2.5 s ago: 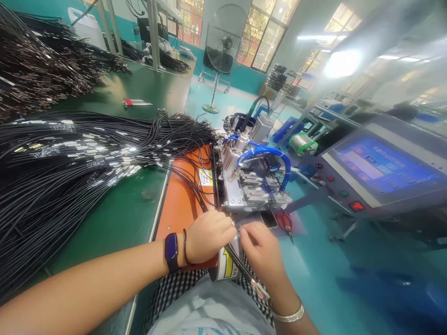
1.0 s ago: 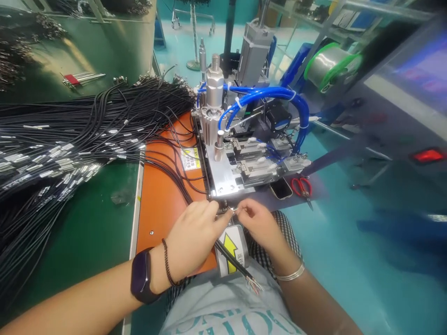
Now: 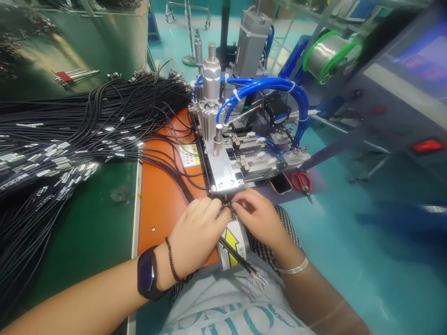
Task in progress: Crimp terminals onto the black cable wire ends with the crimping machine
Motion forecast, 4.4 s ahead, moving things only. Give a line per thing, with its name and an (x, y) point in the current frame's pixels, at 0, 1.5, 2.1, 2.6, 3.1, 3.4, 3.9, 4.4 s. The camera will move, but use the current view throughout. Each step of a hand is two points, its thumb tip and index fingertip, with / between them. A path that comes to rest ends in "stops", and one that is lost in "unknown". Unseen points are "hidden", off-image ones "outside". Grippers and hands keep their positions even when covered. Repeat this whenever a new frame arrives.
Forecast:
bunch of black cables with stripped ends: (222, 241) (215, 236) (213, 241) (210, 227) (224, 255) (214, 238) (210, 237) (212, 240)
left hand: (219, 222)/(226, 214) (199, 224)/(210, 221) (227, 225)/(221, 221) (198, 217)/(202, 222) (218, 244)/(237, 234) (206, 225)/(225, 221) (218, 219)/(219, 222) (218, 223)/(216, 229)
right hand: (236, 204)/(232, 204) (234, 251)/(220, 243) (224, 227)/(221, 225) (260, 241)/(245, 243) (240, 244)/(232, 248) (237, 221)/(234, 220) (241, 218)/(238, 212) (231, 223)/(225, 219)

